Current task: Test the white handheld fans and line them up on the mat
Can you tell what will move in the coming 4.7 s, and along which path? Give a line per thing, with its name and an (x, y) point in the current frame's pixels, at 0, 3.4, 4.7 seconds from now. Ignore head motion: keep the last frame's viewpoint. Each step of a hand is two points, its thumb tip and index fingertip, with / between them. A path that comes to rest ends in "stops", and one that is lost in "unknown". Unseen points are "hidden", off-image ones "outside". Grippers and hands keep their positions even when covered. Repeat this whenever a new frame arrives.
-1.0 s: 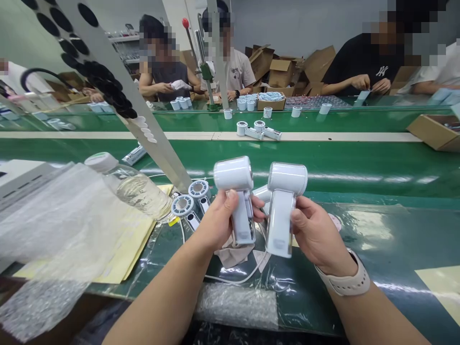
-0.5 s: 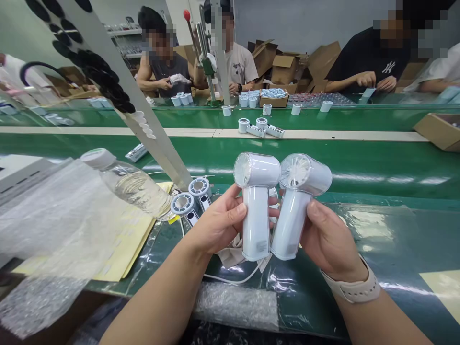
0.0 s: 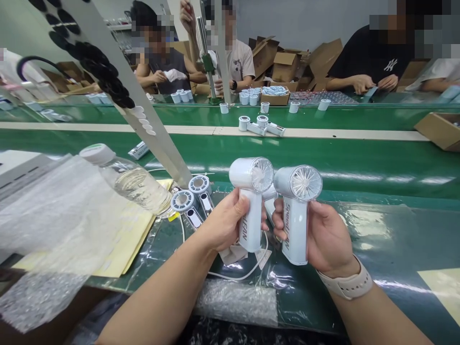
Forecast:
white handheld fan: (297, 208) (277, 217) hidden
left hand: (250, 197)/(262, 197) (248, 196)/(266, 179) (275, 206)/(275, 191)
right hand: (306, 197)/(288, 205) (285, 205)/(282, 182) unknown

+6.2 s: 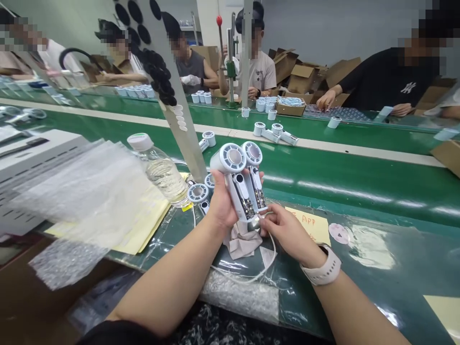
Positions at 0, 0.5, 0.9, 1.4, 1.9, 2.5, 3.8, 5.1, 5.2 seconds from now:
white handheld fan: (236, 182) (225, 180) (230, 184) (231, 183) (232, 186) (232, 188) (243, 189) (252, 202) (252, 203)
white handheld fan: (254, 172) (243, 173) (245, 176) (245, 175) (249, 171) (249, 172) (258, 185) (281, 194) (281, 194)
white charging cable: (259, 275) (252, 276) (251, 280) (254, 281) (251, 280) (252, 280) (253, 267) (266, 261) (266, 261)
left hand: (213, 165)/(246, 177) (204, 174)/(239, 183) (209, 175)/(241, 187) (209, 173)/(240, 185) (209, 181)/(244, 189) (211, 184)/(245, 192) (226, 174)/(251, 187) (232, 191)/(263, 210) (231, 193)/(264, 211)
right hand: (259, 219)/(255, 217) (251, 220)/(253, 233) (250, 225)/(256, 241) (251, 222)/(255, 236) (259, 212)/(260, 229) (257, 214)/(257, 228) (269, 226)/(264, 227) (286, 203)/(284, 208) (286, 204)/(283, 209)

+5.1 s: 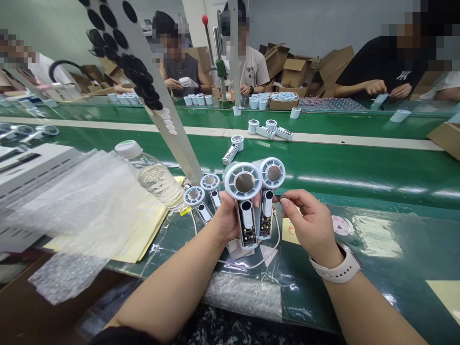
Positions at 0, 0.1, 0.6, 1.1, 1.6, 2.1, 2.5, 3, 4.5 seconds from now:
white handheld fan: (245, 202) (244, 202) (248, 202) (247, 198) (254, 206) (251, 204) (246, 201) (239, 198) (248, 191)
white handheld fan: (269, 193) (269, 193) (270, 192) (266, 190) (271, 193) (269, 214) (265, 207) (258, 203) (284, 123)
white handheld fan: (233, 149) (233, 149) (233, 149) (233, 149) (233, 149) (233, 149) (233, 149) (233, 149) (261, 144)
left hand: (222, 193)/(258, 209) (222, 194)/(258, 210) (229, 197)/(260, 211) (227, 188)/(258, 202) (252, 203)/(267, 205) (252, 185)/(269, 192) (244, 183)/(265, 188) (231, 180)/(248, 193) (252, 184)/(251, 189)
right hand: (281, 200)/(280, 205) (282, 201)/(280, 206) (281, 203)/(276, 207) (279, 198)/(274, 193) (274, 199)/(277, 205) (212, 155)/(221, 165) (122, 76)/(137, 91) (253, 178)/(263, 191) (250, 160)/(255, 152)

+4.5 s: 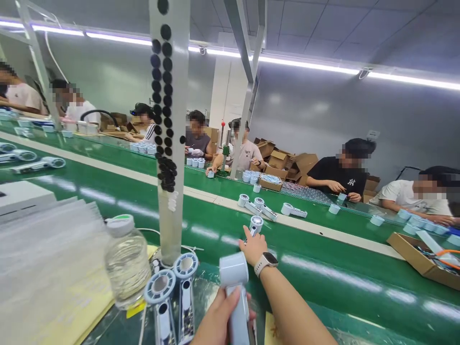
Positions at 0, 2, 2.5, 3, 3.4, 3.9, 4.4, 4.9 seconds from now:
white handheld fan: (236, 292) (211, 281) (248, 305) (243, 295) (247, 292) stops
white handheld fan: (255, 228) (233, 274) (257, 286) (283, 299) (279, 297) (277, 298) (282, 300) (280, 300)
left hand: (242, 284)/(240, 288) (211, 270)/(234, 274) (234, 286)/(248, 293) (257, 342)/(245, 295) (255, 328)/(255, 290) (259, 333)/(253, 290) (257, 311)/(251, 290) (256, 311)/(251, 292)
right hand: (241, 240)/(247, 231) (257, 326)/(253, 340) unknown

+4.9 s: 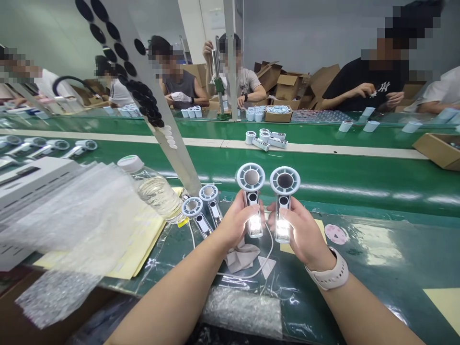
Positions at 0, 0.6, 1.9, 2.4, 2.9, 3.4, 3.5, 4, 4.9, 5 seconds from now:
white handheld fan: (252, 196) (248, 201) (231, 197) (241, 199) (242, 201) (243, 196) (243, 199) (244, 196) (246, 198) (245, 200)
white handheld fan: (284, 200) (281, 201) (281, 192) (285, 198) (292, 199) (303, 195) (281, 195) (294, 196) (296, 194) (279, 195)
left hand: (261, 206)/(257, 197) (238, 191)/(259, 201) (210, 176)/(240, 195) (222, 184)/(249, 201) (223, 183)/(250, 202) (222, 177)/(247, 200) (223, 178)/(248, 201) (227, 177)/(248, 199) (233, 180)/(250, 201) (234, 180)/(250, 201)
right hand: (275, 206)/(274, 203) (279, 203)/(278, 188) (270, 212)/(276, 203) (287, 214)/(277, 199) (291, 221)/(284, 207) (275, 205)/(278, 202) stops

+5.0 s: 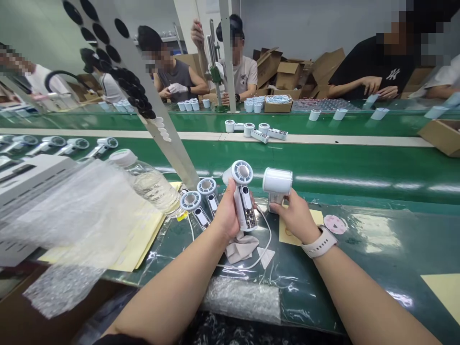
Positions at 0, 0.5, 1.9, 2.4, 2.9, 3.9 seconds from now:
white handheld fan: (242, 193) (243, 192) (242, 192) (244, 193) (246, 193) (245, 234)
white handheld fan: (277, 187) (311, 178) (292, 177) (291, 180) (287, 188) (280, 200)
left hand: (230, 172)/(247, 194) (233, 174)/(248, 194) (230, 172)/(247, 192) (232, 172)/(249, 195) (233, 174)/(252, 199) (230, 238)/(233, 220)
right hand: (272, 201)/(274, 194) (282, 193)/(286, 188) (283, 187)/(286, 187) (297, 193)/(280, 186) (295, 202)/(279, 196) (285, 209)/(268, 205)

